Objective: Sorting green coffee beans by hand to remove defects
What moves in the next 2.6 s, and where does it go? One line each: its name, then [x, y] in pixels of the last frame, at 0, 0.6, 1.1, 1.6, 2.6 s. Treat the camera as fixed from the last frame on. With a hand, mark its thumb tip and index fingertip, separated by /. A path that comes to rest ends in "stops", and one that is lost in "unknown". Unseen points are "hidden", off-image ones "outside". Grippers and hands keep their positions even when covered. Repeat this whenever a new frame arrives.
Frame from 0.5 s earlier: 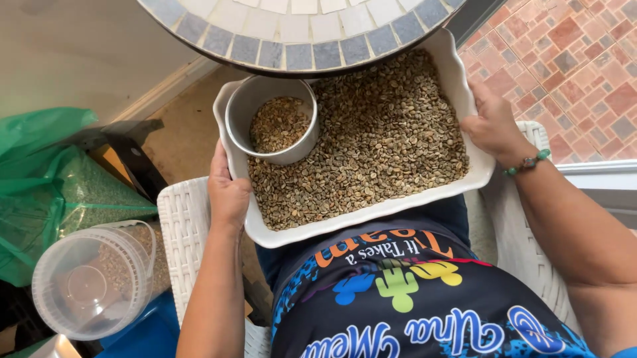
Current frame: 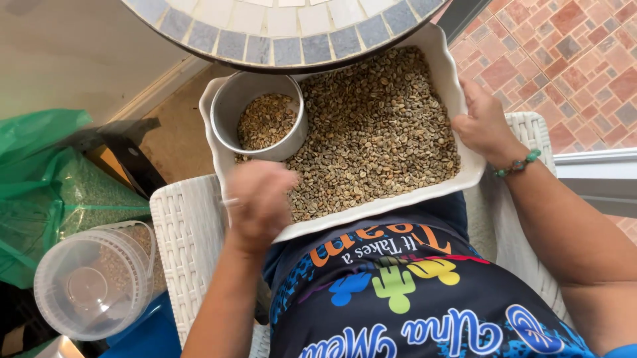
white scalloped dish of coffee beans: [343, 134] [350, 160] stops
left hand: [274, 182]/[288, 167] [347, 164]/[334, 142] [329, 183]/[335, 176] [324, 185]/[325, 173] [322, 189]/[328, 175]
right hand: [463, 121]/[447, 74] [410, 151]/[410, 120] [381, 216]/[356, 181] [374, 185]/[368, 178] [355, 208]/[355, 207]

